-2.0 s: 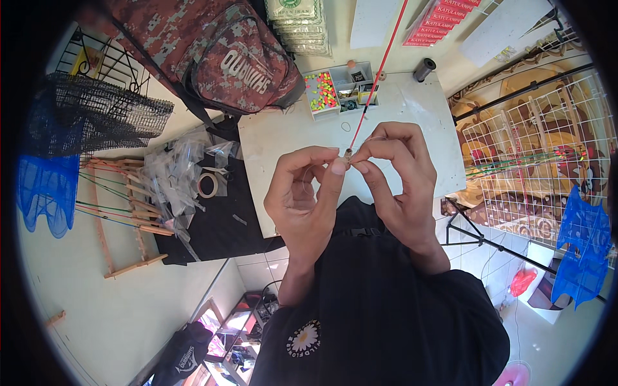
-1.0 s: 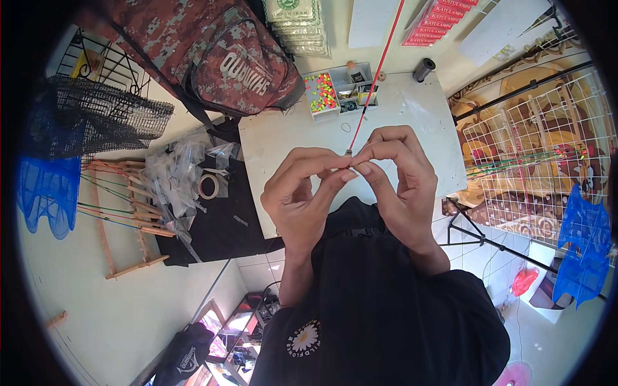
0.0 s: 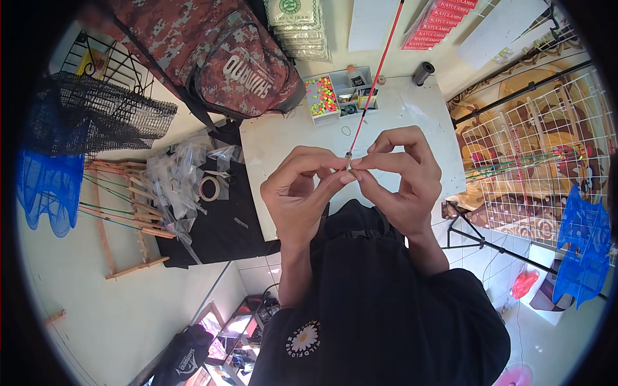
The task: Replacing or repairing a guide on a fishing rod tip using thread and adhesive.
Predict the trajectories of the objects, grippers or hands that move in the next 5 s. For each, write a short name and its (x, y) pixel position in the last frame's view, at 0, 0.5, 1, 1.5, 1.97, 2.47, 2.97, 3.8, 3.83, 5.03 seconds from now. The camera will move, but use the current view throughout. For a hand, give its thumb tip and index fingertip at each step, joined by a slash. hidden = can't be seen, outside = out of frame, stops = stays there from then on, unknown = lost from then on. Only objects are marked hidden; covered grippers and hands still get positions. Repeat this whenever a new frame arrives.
thin clear fishing line: (350, 168) (359, 178) (365, 180) (372, 184) (362, 169) (365, 173) (363, 175) (355, 169) (355, 168) (360, 154)
left hand: (351, 177)/(339, 162) (359, 186)/(351, 167) (355, 180)/(358, 172) (363, 183)/(367, 176) (352, 174)/(354, 165) (358, 174)/(357, 166) (366, 182)/(355, 165) (350, 172)/(343, 159) (350, 171)/(345, 158) (357, 181)/(342, 140)
right hand: (357, 174)/(360, 159) (358, 175)/(364, 171) (364, 170)/(369, 177) (371, 167)/(374, 180) (360, 164)/(371, 162) (361, 167)/(371, 167) (360, 168)/(368, 166) (357, 170)/(367, 165) (356, 169)/(366, 164) (369, 157)/(366, 150)

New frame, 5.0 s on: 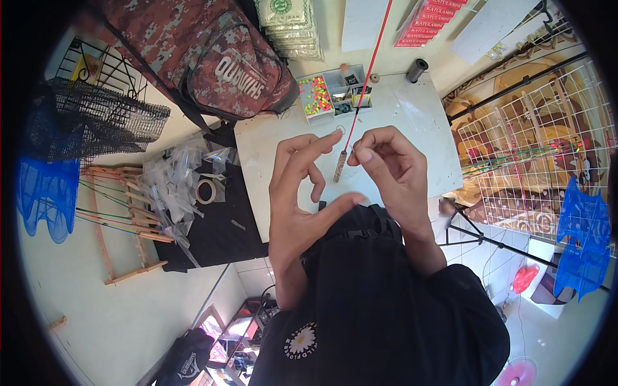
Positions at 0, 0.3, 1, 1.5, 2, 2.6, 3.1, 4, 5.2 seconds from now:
thin clear fishing line: (352, 152) (347, 159) (340, 169) (340, 168) (340, 169) (337, 165) (340, 166) (343, 166) (340, 170)
left hand: (350, 179)/(334, 138) (337, 165)/(325, 140) (329, 165)/(306, 144) (334, 165)/(308, 140) (332, 168)/(304, 135) (330, 163)/(288, 129) (331, 166)/(284, 128) (333, 165)/(277, 128) (336, 169)/(279, 129)
right hand: (361, 154)/(358, 148) (356, 164)/(354, 157) (347, 180)/(355, 165) (348, 178)/(352, 165) (348, 177)/(355, 167) (344, 171)/(350, 161) (353, 173)/(354, 154) (354, 169)/(357, 155) (345, 179)/(353, 147)

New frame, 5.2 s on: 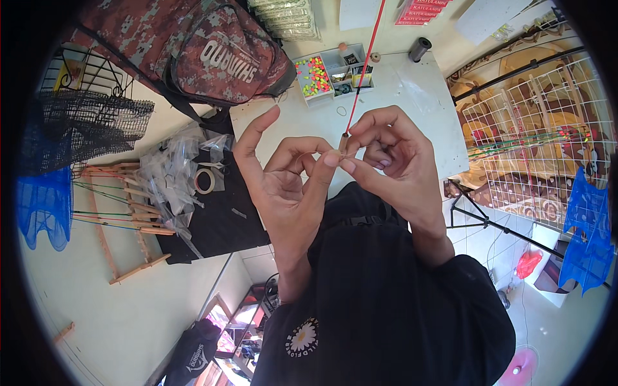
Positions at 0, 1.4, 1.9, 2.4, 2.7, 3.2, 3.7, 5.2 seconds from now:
left hand: (336, 155)/(271, 113) (331, 158)/(271, 115) (331, 157)/(270, 115) (332, 153)/(272, 116) (330, 152)/(269, 118) (330, 151)/(270, 116) (331, 147)/(270, 122) (332, 157)/(303, 128)
right hand: (347, 166)/(355, 130) (358, 175)/(358, 152) (361, 160)/(361, 143) (354, 169)/(360, 148) (349, 172)/(362, 151) (352, 161)/(363, 141) (350, 158)/(342, 153) (350, 165)/(351, 153)

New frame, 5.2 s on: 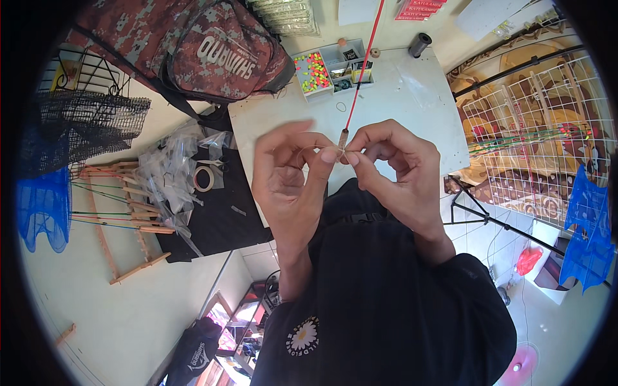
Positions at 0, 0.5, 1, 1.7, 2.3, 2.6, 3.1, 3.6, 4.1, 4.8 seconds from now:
thin clear fishing line: (343, 152) (343, 154) (347, 159) (347, 167) (349, 169) (337, 157) (338, 150) (338, 151) (338, 154) (344, 150)
left hand: (333, 152)/(304, 123) (337, 157)/(332, 141) (342, 168)/(334, 150) (342, 174)/(329, 158) (345, 175)/(332, 157) (353, 170)/(318, 132) (333, 156)/(284, 121) (330, 155)/(269, 121) (329, 155)/(270, 120) (340, 155)/(283, 123)
right hand: (352, 161)/(353, 149) (351, 161)/(352, 149) (352, 163)/(352, 152) (354, 162)/(353, 153) (356, 168)/(354, 159) (354, 160)/(356, 151) (349, 161)/(351, 149) (347, 163)/(348, 150) (347, 161)/(348, 148) (363, 157)/(382, 140)

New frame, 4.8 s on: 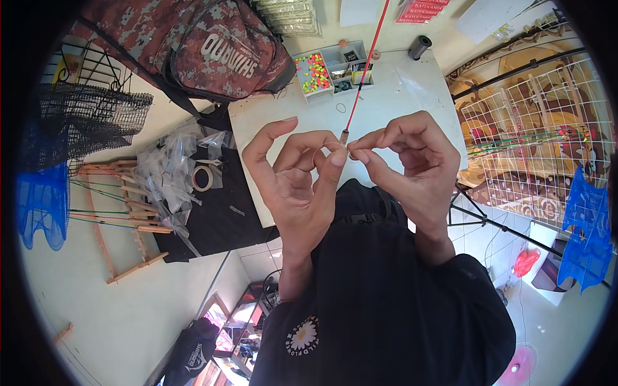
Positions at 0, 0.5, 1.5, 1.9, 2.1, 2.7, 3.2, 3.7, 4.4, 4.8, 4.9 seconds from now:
thin clear fishing line: (347, 150) (352, 152) (353, 143) (349, 143) (348, 142) (351, 149) (352, 151) (351, 146) (352, 145) (357, 147) (359, 145)
left hand: (342, 154)/(286, 122) (348, 156)/(293, 123) (350, 150)/(288, 104) (348, 155)/(282, 110) (343, 155)/(274, 110) (347, 158)/(280, 107) (349, 159)/(282, 108) (347, 152)/(287, 106) (345, 150)/(301, 105) (341, 150)/(316, 109) (345, 154)/(329, 119)
right hand: (365, 157)/(384, 140) (367, 157)/(391, 146) (369, 144)/(405, 146) (368, 146)/(409, 151) (369, 145)/(408, 149) (366, 152)/(404, 150) (365, 153)/(404, 152) (363, 153)/(403, 152) (361, 153)/(384, 146) (370, 149)/(383, 139) (370, 150)/(379, 139)

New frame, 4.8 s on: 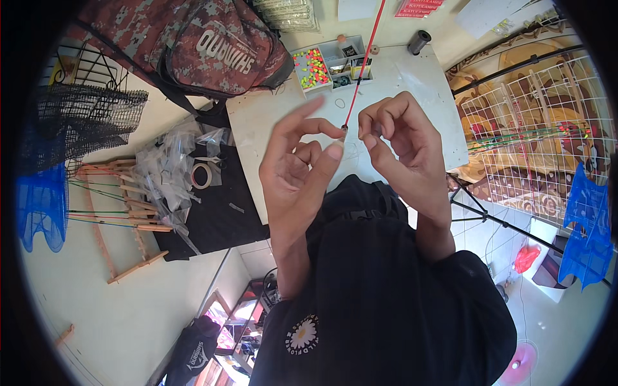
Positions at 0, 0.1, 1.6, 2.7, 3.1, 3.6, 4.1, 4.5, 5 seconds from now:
thin clear fishing line: (355, 142) (358, 141) (338, 138) (340, 140) (350, 129) (343, 137) stops
left hand: (339, 146)/(313, 104) (344, 150)/(327, 114) (329, 137)/(317, 126) (333, 139)/(326, 132) (366, 163)/(334, 119) (336, 139)/(322, 116) (332, 139)/(324, 118) (333, 142)/(329, 118) (331, 141)/(308, 116)
right hand: (368, 144)/(383, 134) (369, 146)/(378, 134) (351, 158)/(366, 139) (353, 146)/(352, 134) (362, 138)/(361, 120) (357, 139)/(359, 129) (356, 137)/(358, 127) (355, 137)/(353, 126) (360, 138)/(362, 123)

